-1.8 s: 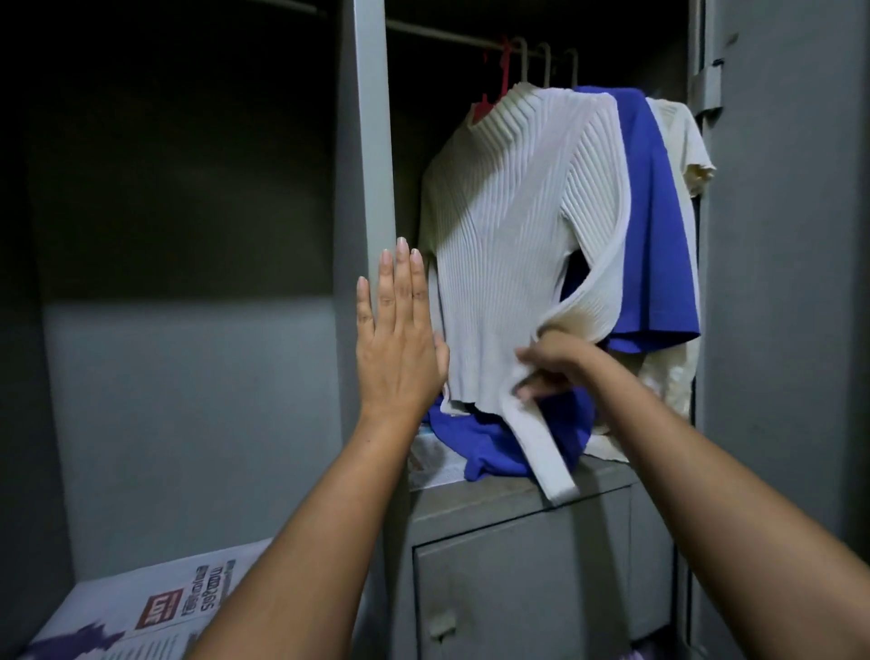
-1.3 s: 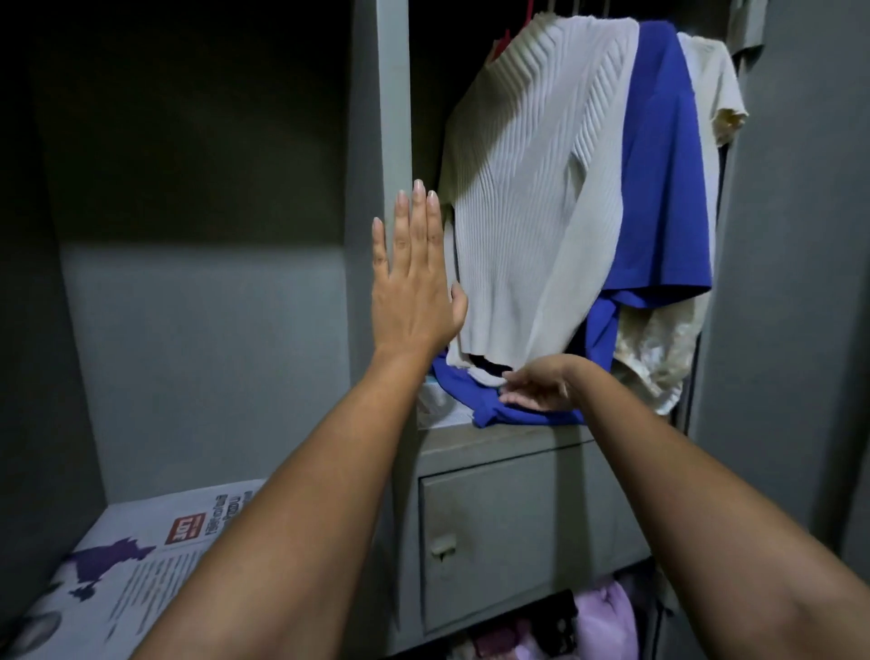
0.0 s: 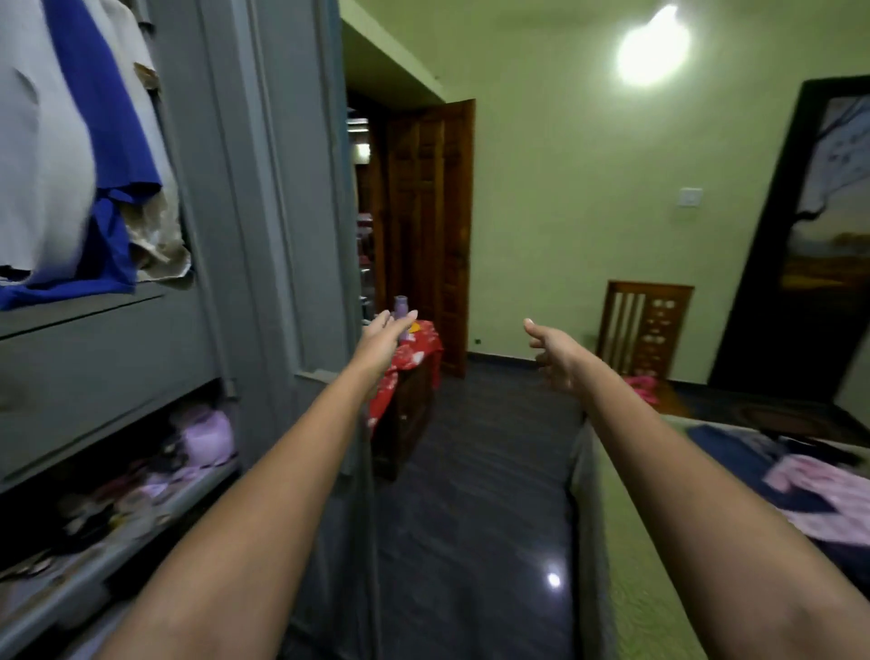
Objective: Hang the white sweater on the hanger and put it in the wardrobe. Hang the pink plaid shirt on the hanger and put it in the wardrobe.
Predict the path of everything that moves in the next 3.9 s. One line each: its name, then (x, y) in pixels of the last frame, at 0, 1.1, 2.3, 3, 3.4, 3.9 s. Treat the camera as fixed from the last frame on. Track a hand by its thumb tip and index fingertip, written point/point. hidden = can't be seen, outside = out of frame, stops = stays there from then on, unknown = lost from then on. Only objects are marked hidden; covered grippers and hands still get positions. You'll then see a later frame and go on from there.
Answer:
left hand: (423, 313)/(396, 312) (506, 230)/(503, 241) (678, 211)/(692, 218) (751, 229)/(770, 242) (796, 293)/(804, 311) (802, 445)/(801, 452)
right hand: (530, 322)/(534, 337) (572, 252)/(580, 261) (731, 233)/(754, 243) (795, 256)/(822, 270) (834, 346)/(848, 364) (815, 466)/(813, 482)

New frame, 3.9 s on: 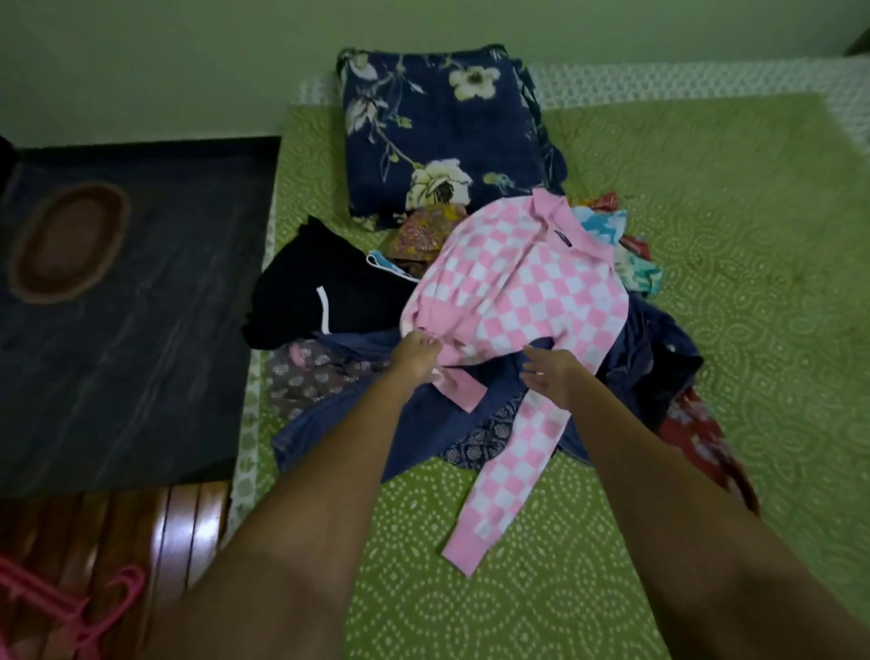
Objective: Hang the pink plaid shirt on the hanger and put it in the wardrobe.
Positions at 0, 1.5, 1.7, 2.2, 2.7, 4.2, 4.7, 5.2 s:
pink and white checkered shirt: (519, 293) (454, 544) (441, 545) (442, 538) (456, 633) (495, 482) stops
pink plastic hanger: (54, 601) (54, 601) (54, 601) (54, 601) (54, 601) (54, 601) (84, 604) (118, 607)
left hand: (439, 341)/(431, 342) (425, 403)/(436, 377) (414, 431)/(425, 415) (359, 511)/(359, 498) outside unknown
right hand: (521, 351)/(527, 360) (500, 438)/(518, 427) (543, 457)/(538, 441) (638, 531)/(629, 472) outside unknown

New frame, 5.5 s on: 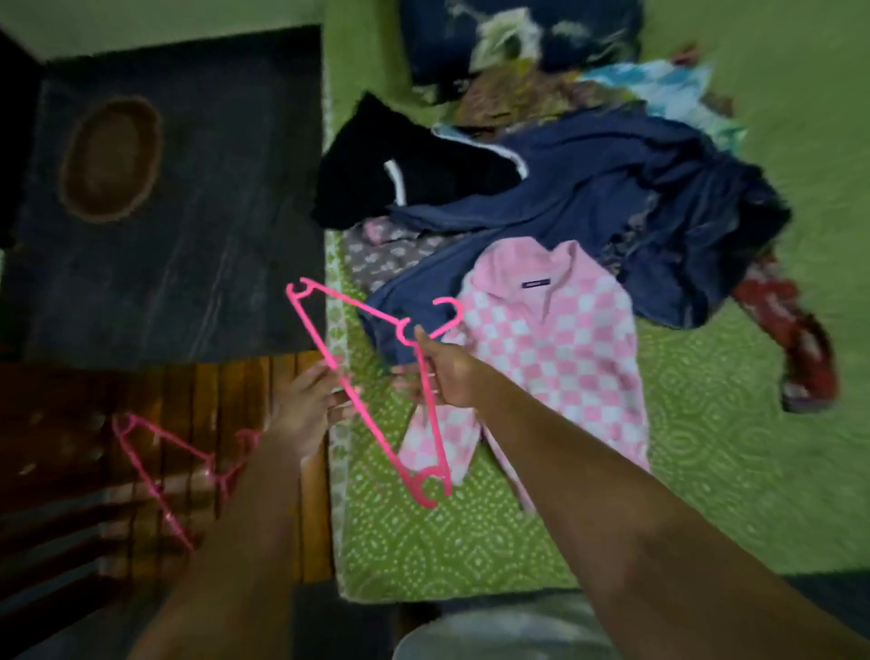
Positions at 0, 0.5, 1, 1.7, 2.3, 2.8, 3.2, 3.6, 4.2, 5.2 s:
pink and white checkered shirt: (557, 347) (543, 386) (542, 387) (565, 394) (583, 341) (544, 314) (569, 356) outside outside outside
pink plastic hanger: (387, 370) (623, 308) (616, 319) (671, 304) outside outside outside hidden hidden hidden
left hand: (353, 378)/(355, 365) (541, 311)/(534, 300) (496, 277)/(485, 253) (625, 286)/(614, 246) outside outside (610, 227)/(643, 140) unknown
right hand: (427, 325)/(418, 352) (669, 294)/(653, 306) (657, 288)/(643, 316) (673, 244)/(672, 285) (802, 372)/(763, 328) outside outside unknown

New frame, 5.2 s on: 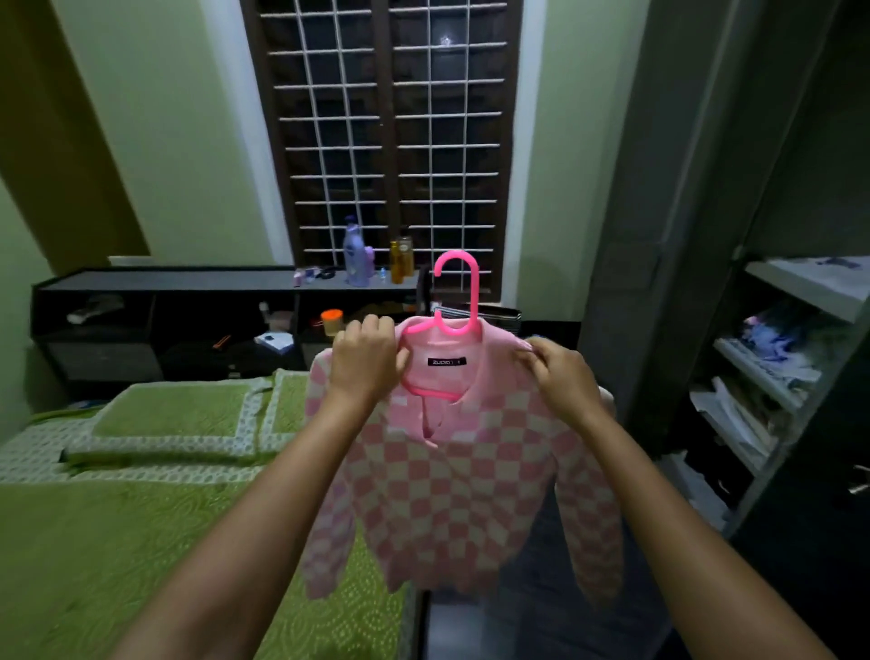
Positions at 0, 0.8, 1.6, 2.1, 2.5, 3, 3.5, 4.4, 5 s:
pink and white checkered shirt: (449, 476) (553, 330) (700, 220) (770, 147) outside outside outside outside outside
pink plastic hanger: (451, 333) (583, 256) (801, 209) outside outside outside outside outside outside
left hand: (401, 362)/(380, 350) (537, 246)/(524, 249) (759, 196)/(748, 201) outside outside outside outside outside outside
right hand: (522, 345)/(521, 348) (634, 254)/(632, 266) (841, 229)/(858, 240) outside outside outside outside outside outside

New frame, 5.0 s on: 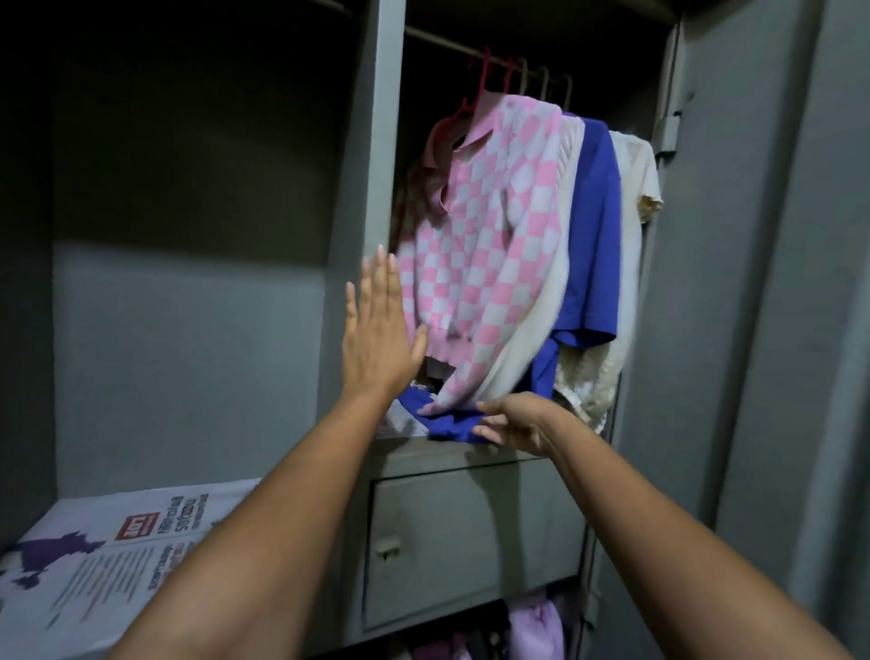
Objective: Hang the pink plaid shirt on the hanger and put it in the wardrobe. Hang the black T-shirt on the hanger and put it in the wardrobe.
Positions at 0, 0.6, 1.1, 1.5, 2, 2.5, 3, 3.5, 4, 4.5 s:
left hand: (425, 330)/(390, 266) outside unknown
right hand: (480, 417)/(476, 419) outside unknown

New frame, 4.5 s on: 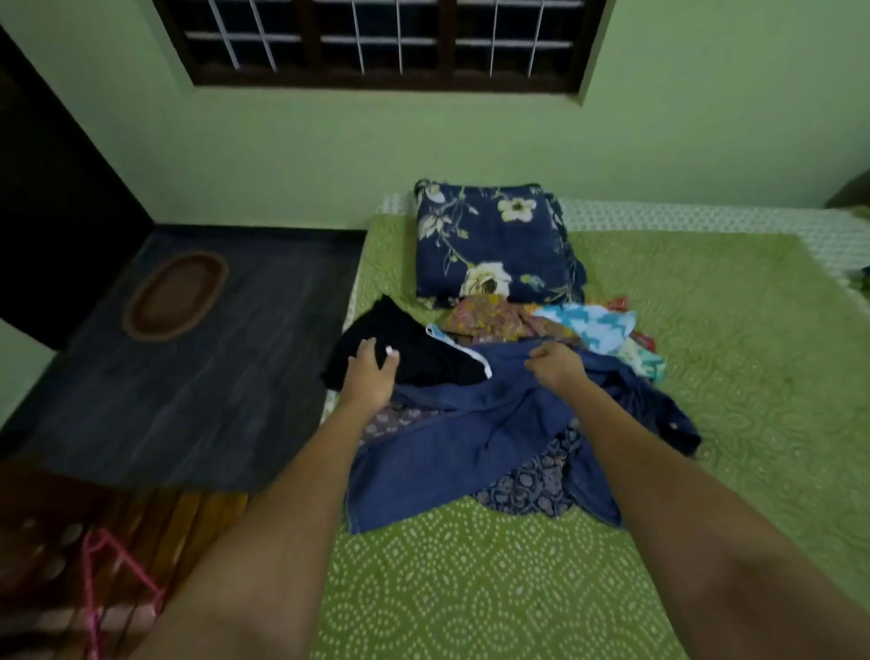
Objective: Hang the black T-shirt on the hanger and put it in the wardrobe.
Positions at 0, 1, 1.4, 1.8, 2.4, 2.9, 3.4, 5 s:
black T-shirt with white trim: (401, 350) (393, 343) (424, 359) (480, 419) (387, 425) (395, 629) (423, 630) (510, 558)
left hand: (394, 351)/(372, 339) (434, 388)/(424, 343) (423, 266)/(411, 290) (440, 202)/(414, 248) (448, 402)/(438, 385) outside outside outside
right hand: (534, 358)/(533, 359) (447, 339)/(457, 348) (442, 268)/(441, 273) (530, 377)/(514, 342) (446, 441)/(471, 461) outside outside (202, 618)/(209, 638)

